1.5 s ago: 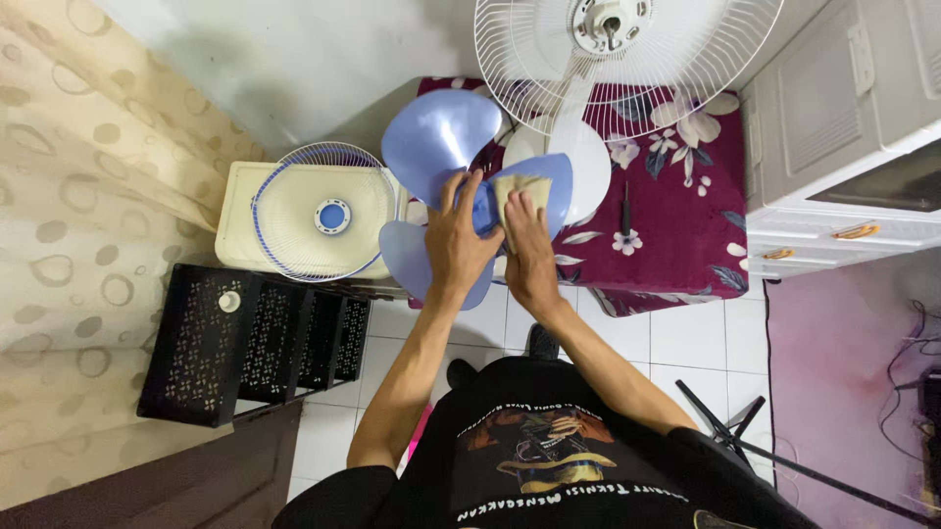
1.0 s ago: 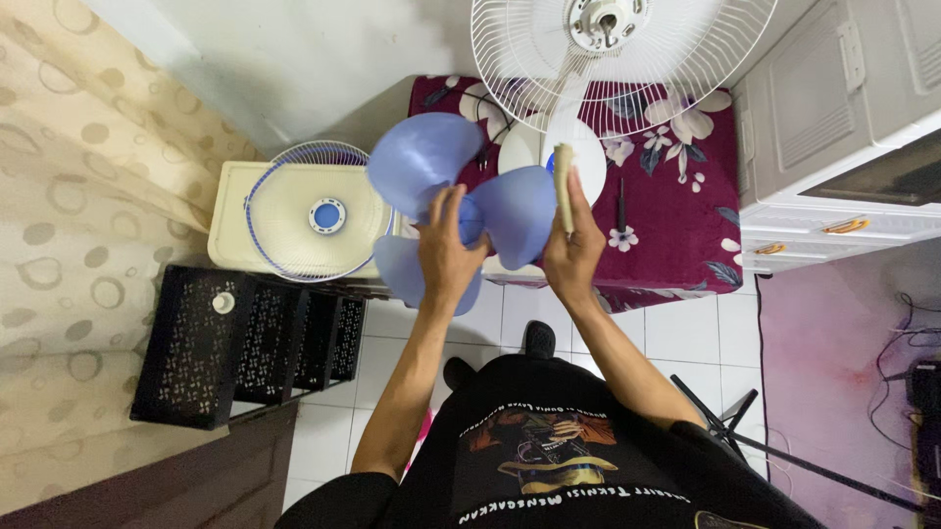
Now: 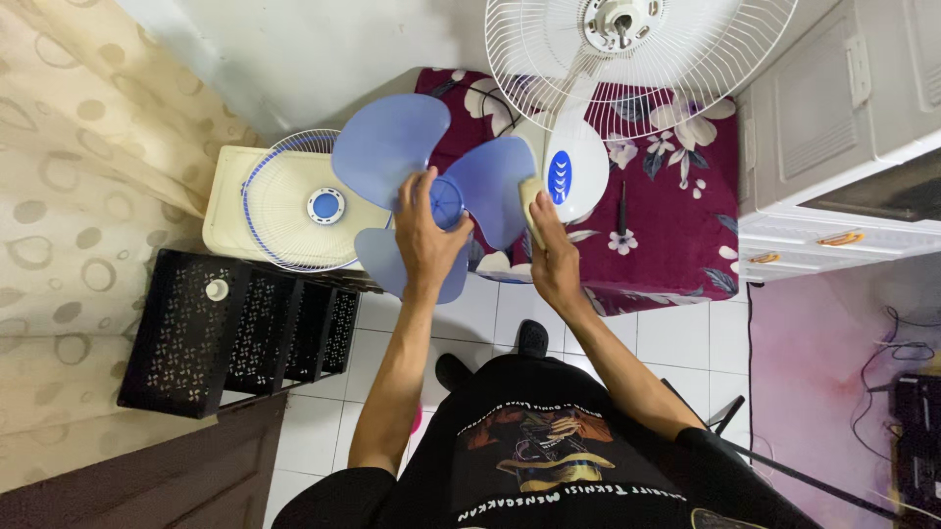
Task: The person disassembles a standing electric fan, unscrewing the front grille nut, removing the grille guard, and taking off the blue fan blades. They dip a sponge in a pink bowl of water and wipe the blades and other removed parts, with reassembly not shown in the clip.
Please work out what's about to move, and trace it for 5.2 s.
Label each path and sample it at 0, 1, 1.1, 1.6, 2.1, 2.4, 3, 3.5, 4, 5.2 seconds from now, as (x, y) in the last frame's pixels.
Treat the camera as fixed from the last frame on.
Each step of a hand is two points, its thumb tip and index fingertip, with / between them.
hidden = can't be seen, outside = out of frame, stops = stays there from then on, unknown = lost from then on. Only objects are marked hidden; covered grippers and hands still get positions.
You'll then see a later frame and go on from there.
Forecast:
blue three-blade fan propeller: (441, 201) (468, 201) (472, 202) (474, 207) (454, 197) (477, 203) (461, 205) (487, 218) (461, 202) (455, 198)
pale yellow sponge: (531, 204) (503, 159) (503, 156) (513, 177) (514, 223) (559, 145) (604, 169) (574, 149) (572, 193) (502, 217)
left hand: (463, 215)/(431, 169) (485, 226)/(467, 169) (488, 226)/(468, 169) (495, 227)/(466, 173) (478, 209)/(441, 166) (496, 218)/(464, 173) (475, 226)/(466, 172) (482, 245)/(500, 197) (499, 225)/(426, 181) (476, 219)/(453, 164)
right hand: (544, 234)/(540, 197) (516, 200)/(488, 170) (513, 196)/(489, 161) (511, 229)/(500, 191) (525, 236)/(517, 211) (560, 188)/(562, 149) (612, 190)/(613, 164) (559, 163)/(571, 135) (550, 198)/(573, 178) (516, 249)/(502, 224)

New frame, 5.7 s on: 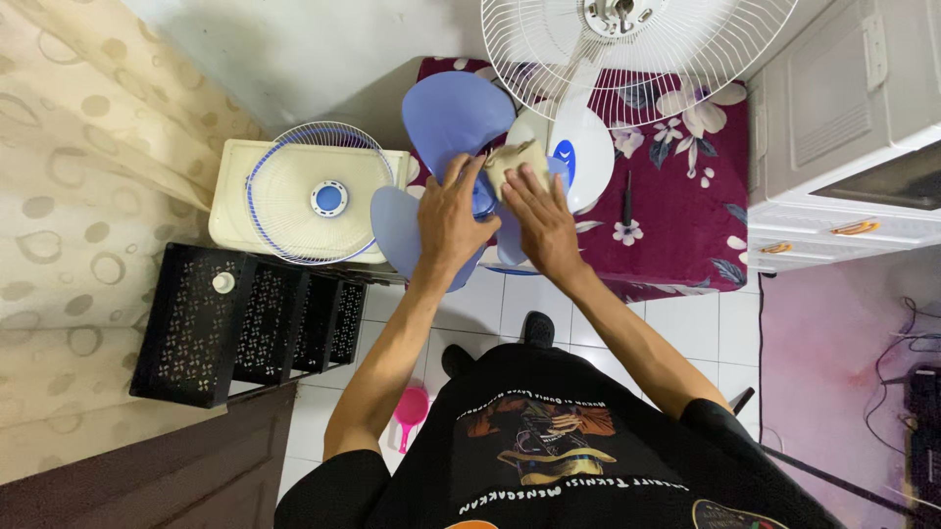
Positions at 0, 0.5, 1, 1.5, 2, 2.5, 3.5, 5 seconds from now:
blue three-blade fan propeller: (475, 194) (442, 187) (424, 166) (479, 193) (443, 182) (452, 175) (494, 194) (439, 182)
pale yellow sponge: (518, 165) (566, 173) (498, 241) (519, 144) (554, 185) (516, 206) (555, 144) (561, 193)
left hand: (493, 217)/(478, 158) (463, 208)/(439, 153) (451, 183)/(410, 131) (502, 214)/(480, 156) (468, 203)/(435, 152) (476, 192)/(444, 143) (509, 219)/(499, 154) (467, 199)/(428, 148)
right hand: (526, 207)/(504, 184) (579, 191)/(578, 160) (521, 255)/(499, 230) (512, 200)/(500, 161) (574, 201)/(573, 174) (521, 244)/(509, 214) (560, 197)/(543, 166) (569, 210)/(572, 181)

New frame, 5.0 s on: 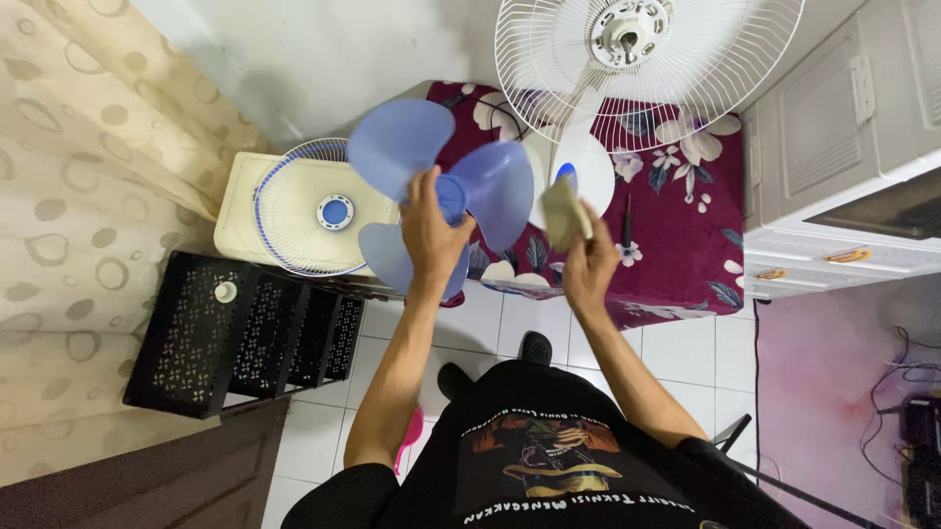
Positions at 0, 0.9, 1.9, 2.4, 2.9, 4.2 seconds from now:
blue three-blade fan propeller: (445, 198) (491, 214) (465, 194) (504, 210) (479, 215) (465, 213)
pale yellow sponge: (563, 213) (530, 175) (544, 211) (545, 166) (557, 198) (571, 195)
left hand: (472, 216)/(437, 166) (499, 238)/(496, 182) (492, 206)/(457, 165) (517, 228)/(505, 175) (497, 235)/(485, 183) (492, 235)/(419, 194)
right hand: (570, 230)/(574, 202) (533, 219)/(513, 190) (538, 252)/(529, 221) (528, 218)/(523, 184) (576, 217)/(575, 188) (561, 198)/(573, 171)

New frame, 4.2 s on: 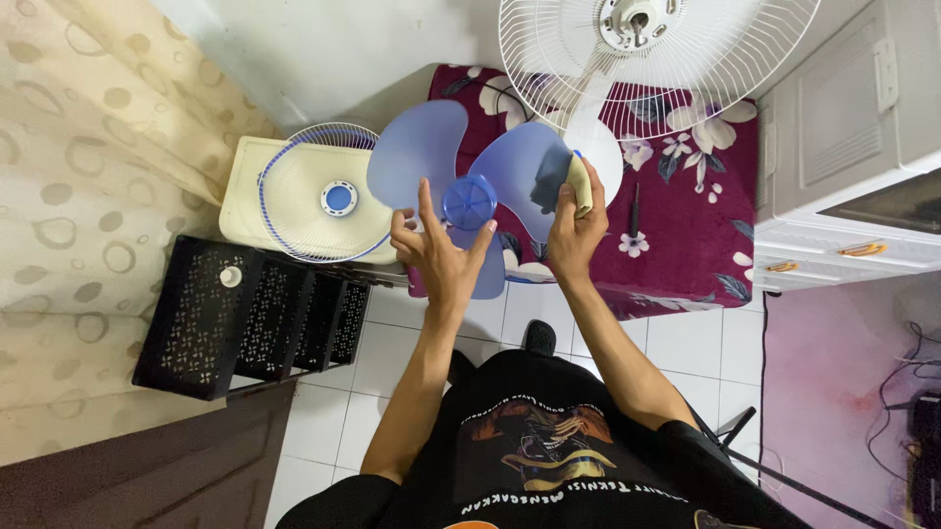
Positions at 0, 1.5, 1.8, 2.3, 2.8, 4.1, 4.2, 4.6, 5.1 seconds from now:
blue three-blade fan propeller: (469, 201) (438, 182) (469, 189) (473, 196) (472, 194) (479, 199) (490, 203) (478, 204) (492, 206)
pale yellow sponge: (578, 184) (541, 188) (512, 166) (537, 137) (538, 169) (542, 156) (523, 162) (530, 176) (535, 179)
left hand: (496, 224)/(422, 182) (460, 204)/(441, 148) (493, 212)/(477, 158) (490, 219)/(481, 165) (492, 217)/(481, 162) (498, 225)/(482, 167) (505, 229)/(489, 168) (494, 231)/(482, 170) (504, 234)/(494, 178)
right hand: (567, 187)/(580, 159) (561, 205)/(563, 172) (511, 216)/(493, 178) (528, 192)/(519, 161) (540, 221)/(519, 187) (542, 200)/(520, 172) (532, 203)/(504, 174) (549, 210)/(521, 188) (528, 223)/(512, 196)

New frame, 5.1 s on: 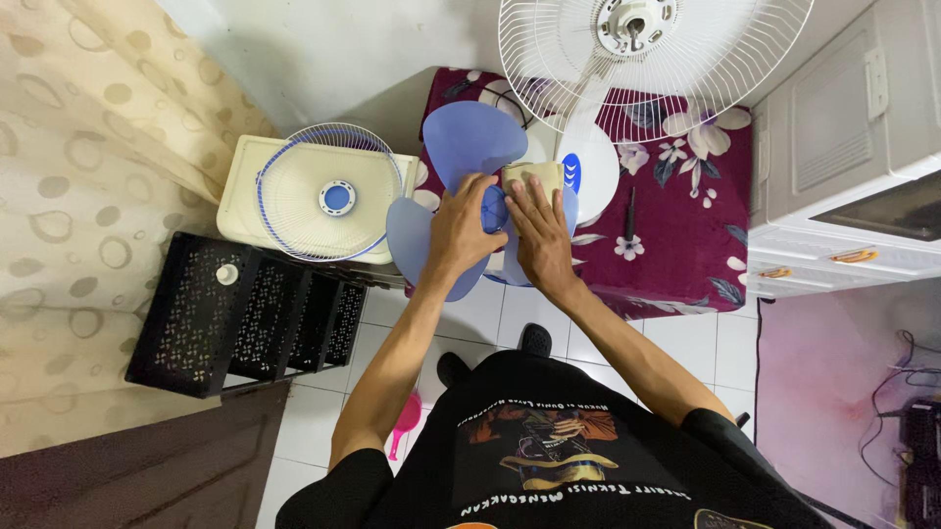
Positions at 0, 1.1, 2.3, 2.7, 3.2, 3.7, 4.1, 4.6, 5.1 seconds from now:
blue three-blade fan propeller: (490, 207) (465, 193) (476, 197) (487, 207) (484, 214) (487, 186) (474, 181) (471, 171) (476, 167)
pale yellow sponge: (532, 181) (519, 207) (531, 165) (549, 168) (545, 175) (517, 164) (535, 177) (507, 195) (491, 215)
left hand: (501, 235)/(492, 179) (490, 209)/(458, 165) (420, 197)/(360, 158) (429, 210)/(362, 180) (451, 227)/(432, 183) (473, 217)/(450, 183) (455, 208)/(435, 176) (446, 203)/(415, 168) (457, 201)/(428, 167)
right hand: (525, 224)/(509, 197) (516, 246)/(502, 220) (543, 143)/(541, 135) (561, 147)/(560, 138) (561, 158)/(558, 150) (514, 215)/(505, 170) (548, 204)/(555, 170) (518, 236)/(491, 215) (498, 264)/(477, 225)

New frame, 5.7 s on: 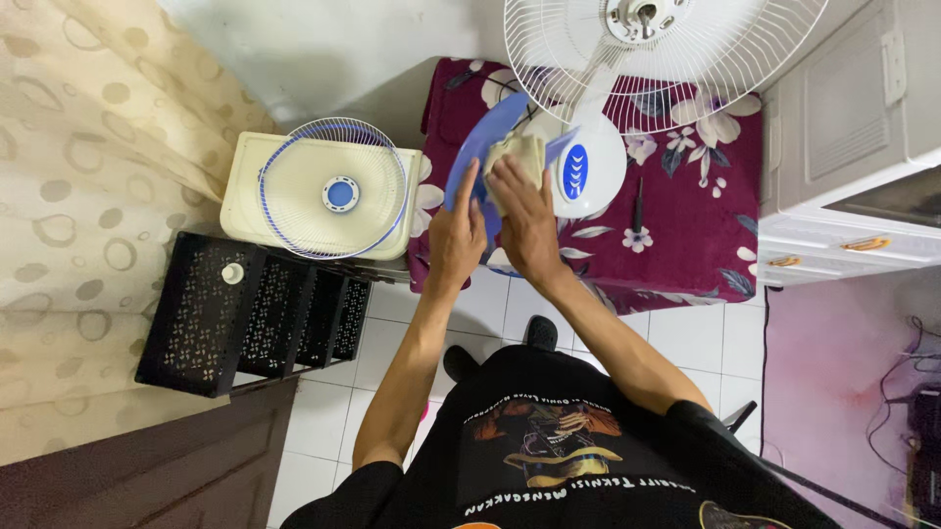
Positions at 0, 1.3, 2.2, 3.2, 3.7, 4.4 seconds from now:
pale yellow sponge: (515, 159) (526, 173) (537, 182) (518, 172) (530, 187) (524, 186)
left hand: (476, 204)/(470, 157) (473, 204)/(439, 162) (450, 196)/(414, 162) (479, 195)/(445, 154) (469, 192)/(427, 154) (490, 239)/(465, 122)
right hand: (507, 205)/(491, 175) (539, 215)/(525, 176) (548, 202)/(541, 171) (525, 219)/(506, 190) (547, 217)/(536, 179) (543, 196)/(522, 175)

